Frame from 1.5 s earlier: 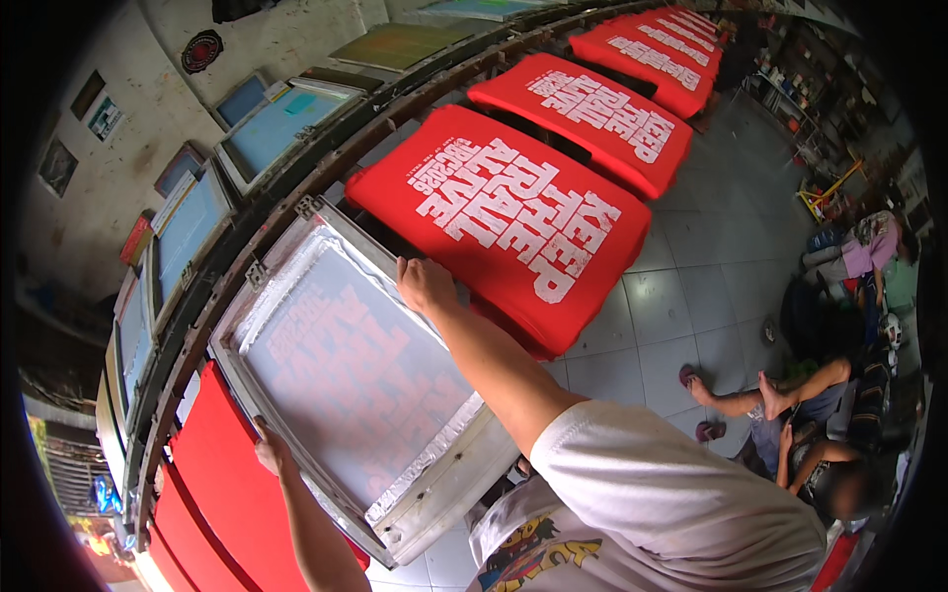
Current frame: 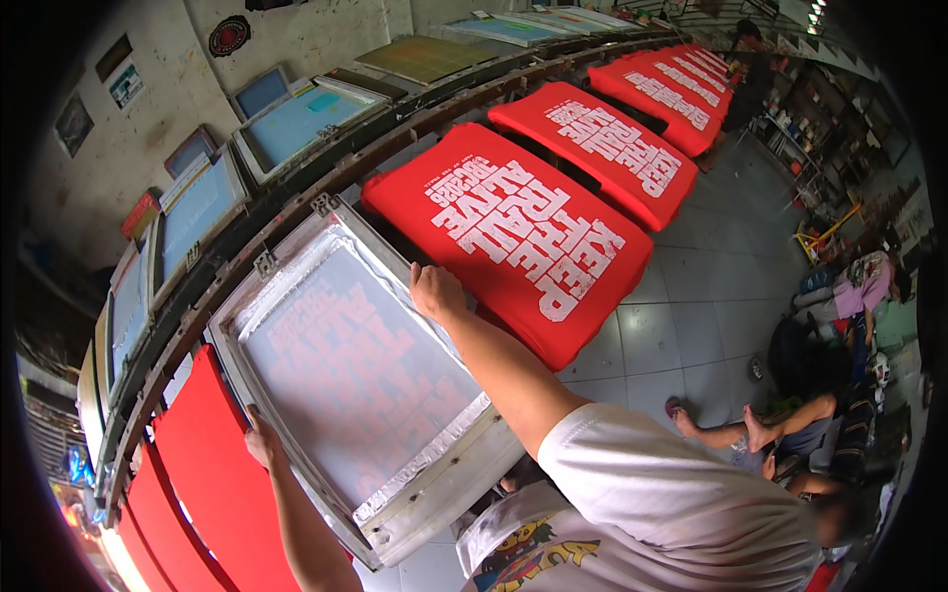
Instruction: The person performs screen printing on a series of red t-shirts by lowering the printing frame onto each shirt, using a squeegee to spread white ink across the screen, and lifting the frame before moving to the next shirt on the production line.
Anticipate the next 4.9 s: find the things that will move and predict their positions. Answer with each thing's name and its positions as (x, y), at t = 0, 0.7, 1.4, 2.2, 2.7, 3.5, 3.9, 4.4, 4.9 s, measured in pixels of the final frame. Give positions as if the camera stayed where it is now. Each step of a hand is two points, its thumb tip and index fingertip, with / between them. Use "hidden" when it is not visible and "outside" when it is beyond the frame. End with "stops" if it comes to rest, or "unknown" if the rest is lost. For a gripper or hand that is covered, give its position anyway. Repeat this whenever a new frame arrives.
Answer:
metal screen printing frame: (353, 370) (353, 373) (353, 373) (358, 367) (364, 365) (362, 357) (360, 356) (364, 354) (356, 372)
left hand: (247, 403)/(264, 430) (248, 405)/(262, 431) (248, 403)/(263, 430) (251, 405)/(261, 426) (255, 400)/(271, 424) (256, 395)/(272, 417) (256, 395)/(272, 419) (246, 408)/(265, 418) (246, 406)/(253, 412)
right hand: (415, 264)/(425, 284) (415, 265)/(425, 286) (414, 265)/(425, 283) (420, 268)/(430, 273) (426, 249)/(441, 261) (428, 246)/(446, 259) (426, 246)/(444, 258) (428, 244)/(440, 252) (466, 289)/(474, 296)

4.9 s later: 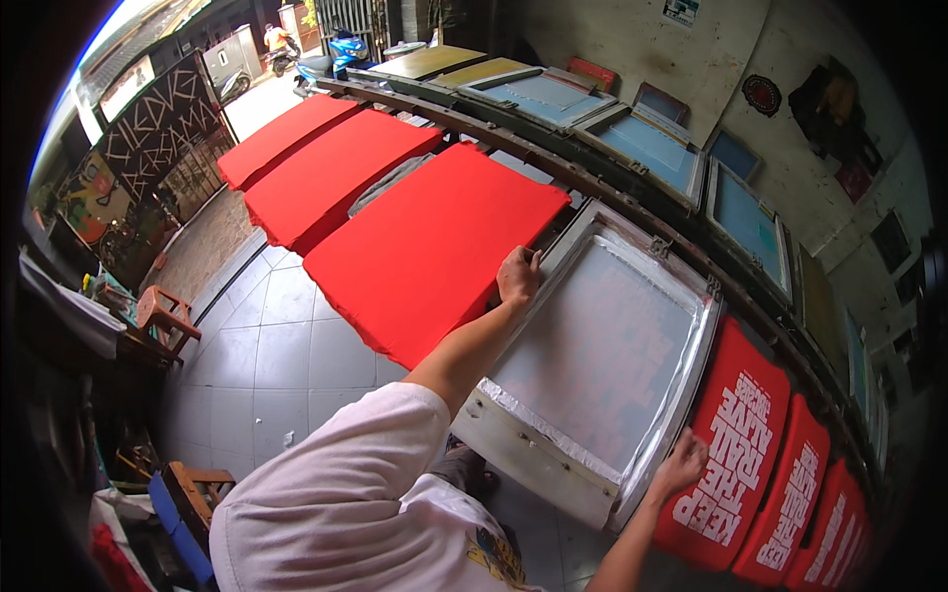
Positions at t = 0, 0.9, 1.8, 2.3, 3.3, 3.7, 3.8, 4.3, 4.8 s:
wide metal squeegee: (536, 457) (534, 448) (532, 437) (543, 449) (641, 264) (543, 441) (525, 470) (520, 479) (608, 336)
left hand: (535, 251)/(528, 258) (496, 428)/(513, 392) (483, 393)/(491, 384) (477, 408)/(499, 401) (606, 249)/(601, 232) (487, 404)/(500, 394) (467, 434)/(486, 422) (458, 448)/(472, 434) (554, 301)/(572, 294)
right hand: (689, 433)/(681, 441) (595, 479)/(599, 466) (593, 467)/(598, 463) (604, 487)/(605, 482) (678, 299)/(685, 293) (618, 476)/(615, 471) (602, 499)/(600, 494) (589, 517)/(589, 508) (663, 375)/(660, 365)

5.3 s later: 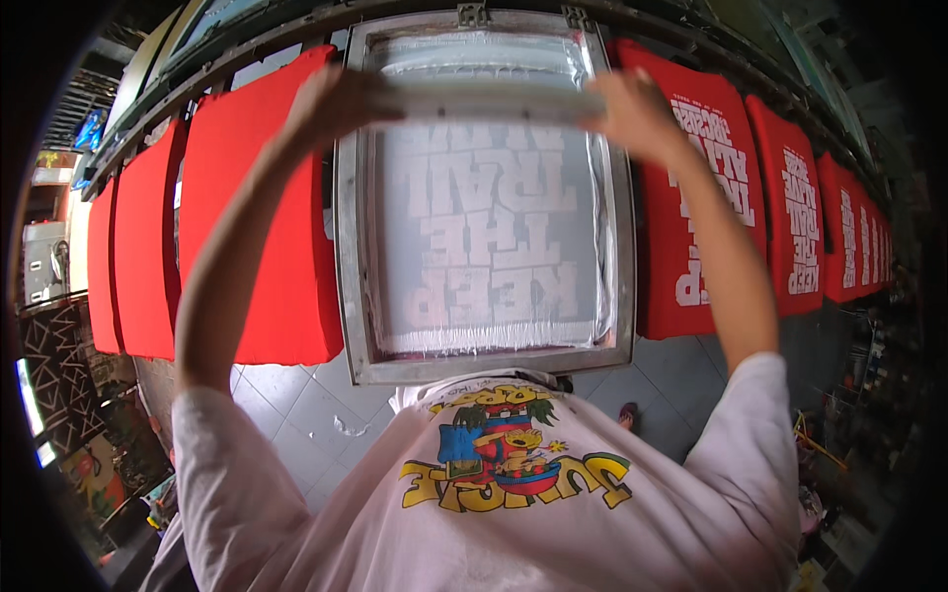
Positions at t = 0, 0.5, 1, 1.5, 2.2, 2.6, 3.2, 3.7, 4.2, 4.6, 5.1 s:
metal screen printing frame: (486, 192) (486, 192) (486, 192) (486, 192) (486, 192) (486, 192) (486, 192) (486, 192) (487, 181) (488, 178) (467, 180)
wide metal squeegee: (486, 101) (498, 383) (484, 240) (471, 33) (498, 377) (489, 247) (468, 50) (484, 353) (246, 365) stops
left hand: (391, 122)/(376, 107) (410, 403)/(417, 375) (391, 230)/(404, 204) (400, 53)/(391, 24) (422, 405)/(425, 376) (397, 244)/(407, 222) (389, 73)/(379, 48) (408, 385)/(416, 366) (337, 345)/(352, 359) (326, 325)/(340, 357) (320, 322)/(338, 334)
right hand: (579, 125)/(583, 99) (591, 373)/(580, 361) (588, 209)/(573, 197) (568, 55)/(566, 33) (592, 376)/(584, 361) (590, 229)/(575, 212) (571, 72)/(569, 50) (576, 370)/(562, 350) (627, 320)/(638, 312) (646, 295)/(646, 317) (637, 267)/(629, 291)

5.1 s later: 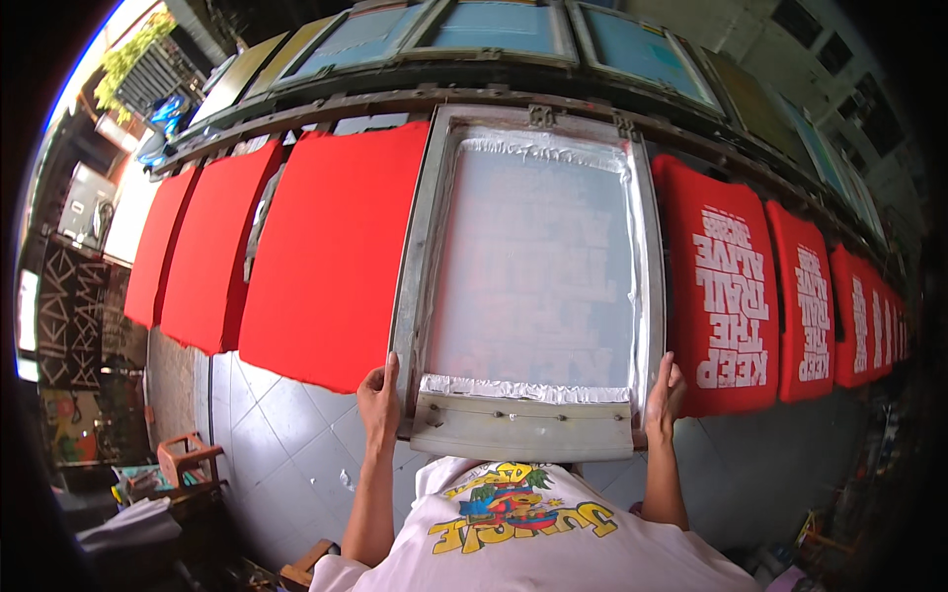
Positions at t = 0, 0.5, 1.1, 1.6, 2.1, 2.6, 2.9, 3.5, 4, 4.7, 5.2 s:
metal screen printing frame: (533, 266) (370, 267) (347, 259) (355, 250) (360, 255) (377, 261) (373, 256) (376, 251) (373, 250) (376, 249) (393, 252)
left hand: (387, 356)/(397, 374) (238, 348)/(249, 373) (229, 323)/(226, 350) (240, 321)/(249, 339) (244, 297)/(252, 303) (265, 210)/(272, 213) (268, 207)/(274, 225) stops
right hand: (666, 351)/(657, 375) (463, 346)/(480, 347) (422, 334)/(439, 346) (434, 328)/(446, 342) (424, 301)/(450, 296) (453, 211)/(458, 227) (451, 215)/(457, 234) (452, 214)/(454, 235) (450, 214)/(452, 235) (455, 211)/(458, 235) (470, 213)/(482, 238)

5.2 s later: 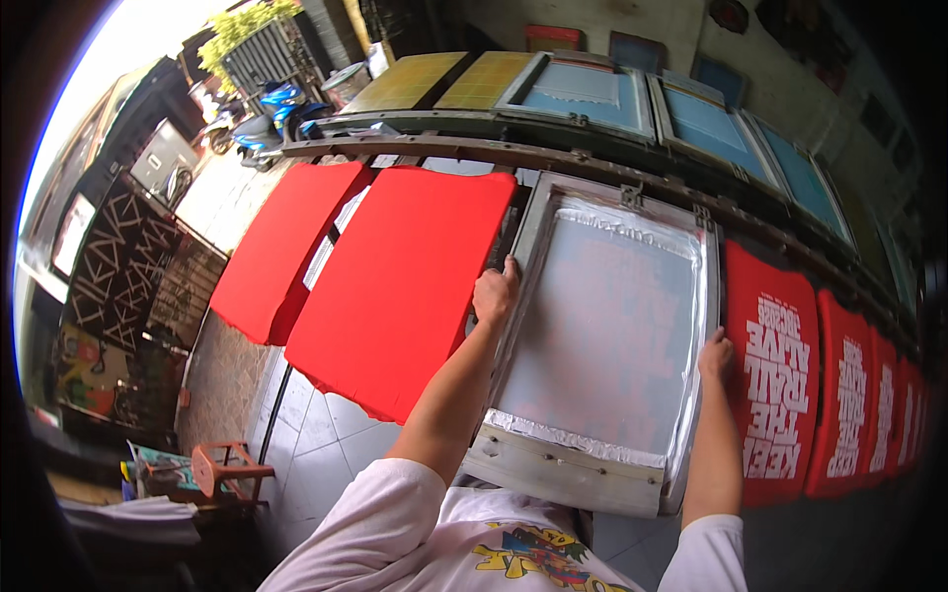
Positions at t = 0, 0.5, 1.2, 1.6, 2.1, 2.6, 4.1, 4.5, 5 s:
left hand: (511, 256)/(500, 281) (506, 257)/(497, 281) (500, 252)/(485, 280) stops

